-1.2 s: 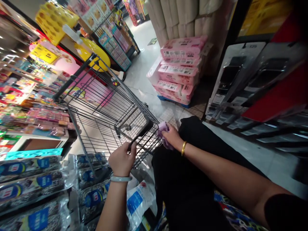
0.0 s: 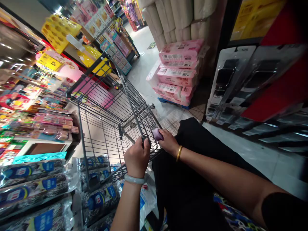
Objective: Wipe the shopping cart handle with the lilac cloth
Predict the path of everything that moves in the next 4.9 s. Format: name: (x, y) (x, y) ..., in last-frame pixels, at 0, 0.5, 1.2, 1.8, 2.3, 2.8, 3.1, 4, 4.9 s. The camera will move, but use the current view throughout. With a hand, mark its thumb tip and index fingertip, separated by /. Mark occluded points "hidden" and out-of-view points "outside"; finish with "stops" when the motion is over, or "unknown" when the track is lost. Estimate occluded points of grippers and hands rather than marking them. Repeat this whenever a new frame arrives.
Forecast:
lilac cloth: (157, 134) (156, 134) (160, 142) (155, 138) (154, 131) (159, 134) (155, 129) (150, 123) (146, 115)
left hand: (145, 140)/(143, 143) (145, 150)/(143, 151) (148, 151)/(142, 144) (146, 129)/(147, 128) (144, 129)/(147, 126) (144, 129)/(147, 128) (144, 130)/(147, 128) (144, 129)/(147, 128) (144, 130)/(146, 130)
right hand: (160, 140)/(155, 133) (157, 141)/(155, 133) (160, 149)/(159, 141) (156, 147)/(156, 137) (156, 139)/(155, 131) (159, 136)/(159, 128) (158, 136)/(156, 128) (153, 128)/(148, 119) (150, 122)/(146, 114)

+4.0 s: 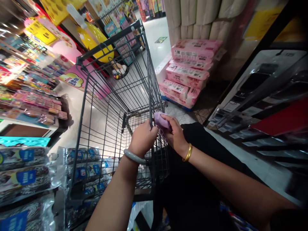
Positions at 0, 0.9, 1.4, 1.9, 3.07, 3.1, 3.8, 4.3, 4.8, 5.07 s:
black wire shopping cart: (123, 110) (119, 111) (119, 111) (120, 116) (118, 113) (118, 114) (111, 121) (111, 119) (117, 114) (116, 113)
lilac cloth: (161, 121) (159, 111) (158, 112) (161, 119) (155, 99) (156, 99) (156, 96) (157, 100) (153, 94) (156, 104)
left hand: (154, 127)/(156, 126) (154, 128)/(155, 128) (155, 126)/(155, 128) (154, 125)/(143, 107) (153, 109)/(145, 97) (153, 109)/(145, 97) (151, 111)/(145, 98) (151, 111)/(144, 98) stops
right hand: (164, 127)/(160, 116) (162, 120)/(159, 110) (160, 119)/(158, 109) (162, 120)/(160, 111) (158, 108)/(155, 98) (157, 108)/(155, 98) (156, 102)/(155, 92) (158, 105)/(157, 95) (156, 97)/(153, 87) (156, 102)/(153, 94)

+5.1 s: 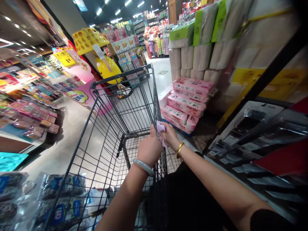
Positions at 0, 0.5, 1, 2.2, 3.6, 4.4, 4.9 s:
black wire shopping cart: (123, 140) (127, 138) (131, 135) (132, 129) (140, 123) (131, 131) (131, 129)
lilac cloth: (161, 132) (164, 149) (162, 147) (155, 146) (166, 132) (170, 124) hidden
left hand: (155, 141)/(150, 126) (155, 138)/(150, 124) (153, 135)/(147, 121) (139, 151)/(137, 137) (158, 125)/(154, 126) (162, 127)/(158, 128) (169, 112)/(167, 109)
right hand: (161, 130)/(159, 122) (164, 145)/(162, 139) (160, 144)/(161, 139) (154, 142)/(153, 137) (166, 131)/(166, 126) (170, 123)/(173, 117) unknown

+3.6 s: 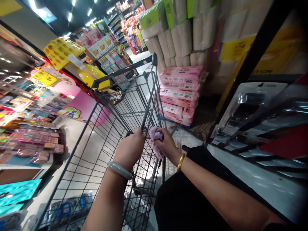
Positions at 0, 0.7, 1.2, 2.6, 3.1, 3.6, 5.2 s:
black wire shopping cart: (123, 138) (112, 151) (115, 145) (121, 139) (119, 140) (119, 141) (91, 200)
lilac cloth: (156, 139) (157, 131) hidden hidden hidden hidden outside
left hand: (143, 134)/(141, 135) (146, 138)/(144, 139) (153, 117)/(152, 113) (149, 134)/(149, 125) (149, 135)/(149, 126) (150, 135)/(148, 122) outside
right hand: (156, 138)/(155, 132) (157, 128)/(159, 121) unknown

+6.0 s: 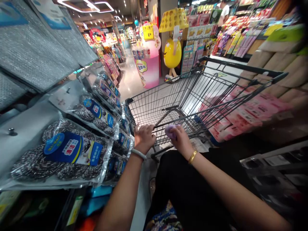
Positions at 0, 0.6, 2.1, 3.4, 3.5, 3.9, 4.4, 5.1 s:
black wire shopping cart: (185, 106) (189, 100) (193, 105) (189, 101) (190, 102) (189, 99) (191, 101) (196, 104)
lilac cloth: (170, 132) (168, 117) (181, 106) (210, 109) (217, 111) (225, 115) (246, 118) (290, 144)
left hand: (153, 134)/(155, 128) (161, 132)/(161, 127) (173, 112)/(168, 106) (184, 104)/(181, 108) (181, 103)/(179, 108) (219, 110)/(217, 108) (213, 114)/(213, 118) (209, 121)/(209, 117)
right hand: (175, 138)/(170, 132) (170, 122)/(165, 121) (187, 114)/(180, 108) (220, 116)/(209, 108) (224, 119)/(212, 112) (227, 124)/(216, 119) (249, 133)/(234, 125) (306, 160)/(292, 150)

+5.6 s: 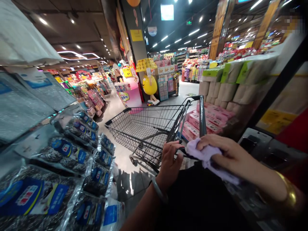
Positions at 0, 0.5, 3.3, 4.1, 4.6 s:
black wire shopping cart: (155, 132) (153, 132) (146, 128) stops
lilac cloth: (205, 154) (171, 141) (164, 145) (166, 122) (170, 123)
left hand: (181, 153)/(184, 148) (176, 164)/(176, 150) (158, 145)/(156, 150) (157, 140)/(158, 144) (173, 137)/(172, 133)
right hand: (211, 153)/(198, 152) (176, 137)/(171, 139) (167, 143)/(164, 145) (173, 124)/(171, 127) (176, 123)/(174, 125)

